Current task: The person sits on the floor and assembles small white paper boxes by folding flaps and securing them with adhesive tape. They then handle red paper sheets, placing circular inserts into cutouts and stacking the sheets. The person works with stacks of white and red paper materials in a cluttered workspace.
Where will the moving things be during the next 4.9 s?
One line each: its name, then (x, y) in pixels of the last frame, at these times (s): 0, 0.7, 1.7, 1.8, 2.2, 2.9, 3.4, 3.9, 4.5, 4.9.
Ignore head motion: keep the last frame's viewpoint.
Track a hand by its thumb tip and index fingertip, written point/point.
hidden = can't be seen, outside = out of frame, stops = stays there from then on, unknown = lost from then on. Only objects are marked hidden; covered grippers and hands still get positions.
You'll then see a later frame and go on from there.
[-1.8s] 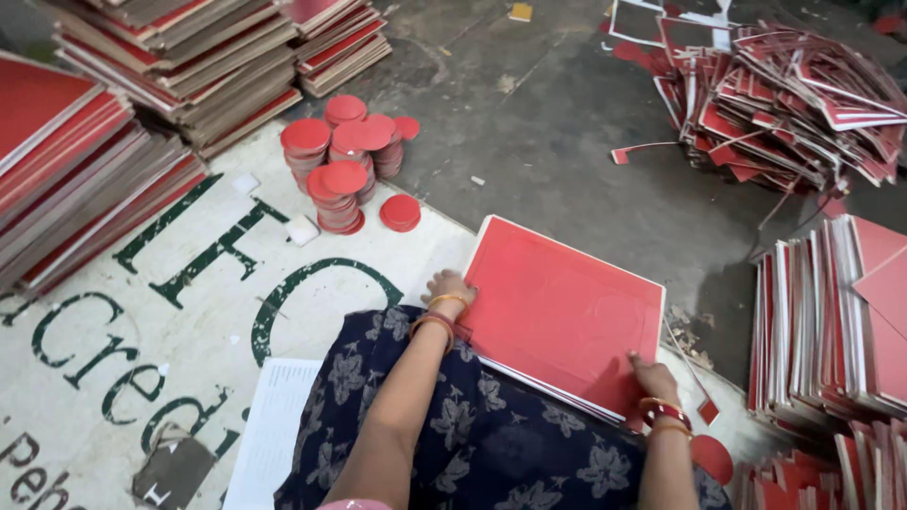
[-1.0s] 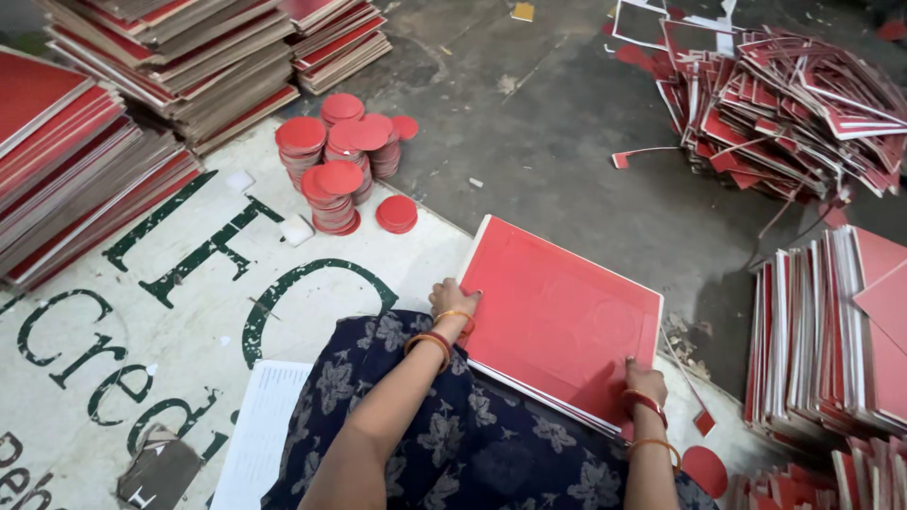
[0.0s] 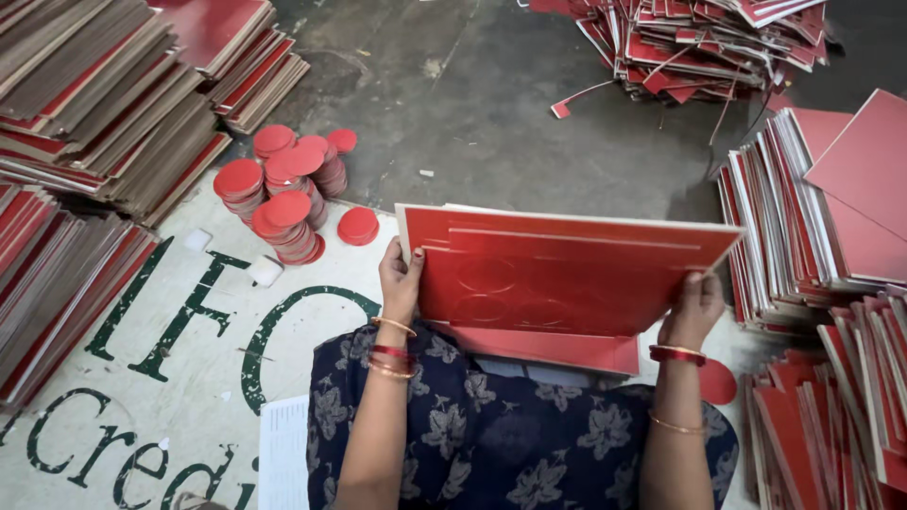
bunch of red die-cut sheets: (556, 276) (535, 285) (547, 296) (547, 300) (554, 331) (566, 360) (559, 363) (536, 377) (589, 350) (568, 349)
left hand: (420, 247)/(419, 238) (401, 259)/(399, 258) (398, 252)/(413, 261) (401, 253)/(414, 259) (407, 275)/(424, 283) (425, 309)/(440, 300) (415, 312)/(434, 305) (395, 315)/(411, 312) (432, 289)/(451, 285) (456, 330)/(461, 307)
right hand: (698, 271)/(692, 273) (720, 291)/(711, 283) (717, 271)/(705, 259) (711, 274)/(701, 260) (720, 305)/(707, 301) (739, 341)/(716, 342) (725, 343)/(704, 342) (701, 375)/(688, 367) (721, 345)/(765, 336) (524, 367)/(559, 325)

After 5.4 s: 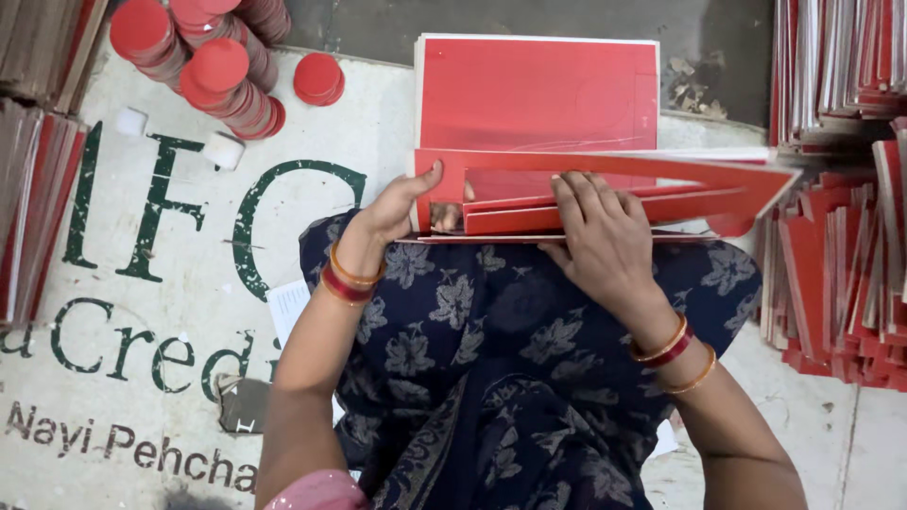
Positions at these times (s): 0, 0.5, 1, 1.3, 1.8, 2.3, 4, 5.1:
bunch of red die-cut sheets: (581, 210) (576, 209) (740, 62) (653, 40) (536, 66) outside outside outside
red cardboard border offcuts: (595, 173) (600, 158) (489, 128) (538, 219) (538, 219) (538, 219) (513, 131) (530, 116)
left hand: (439, 159)/(469, 191) (449, 161)/(456, 159) (432, 110)/(424, 102) (471, 113)/(445, 48) (477, 146)/(471, 123) (463, 124)/(450, 82) (450, 172)/(416, 134) (401, 142)/(392, 136)
right hand: (544, 242)/(561, 179) (569, 213)/(591, 226) outside (724, 125)/(771, 88) (608, 154)/(635, 117) (624, 231)/(649, 160) unknown

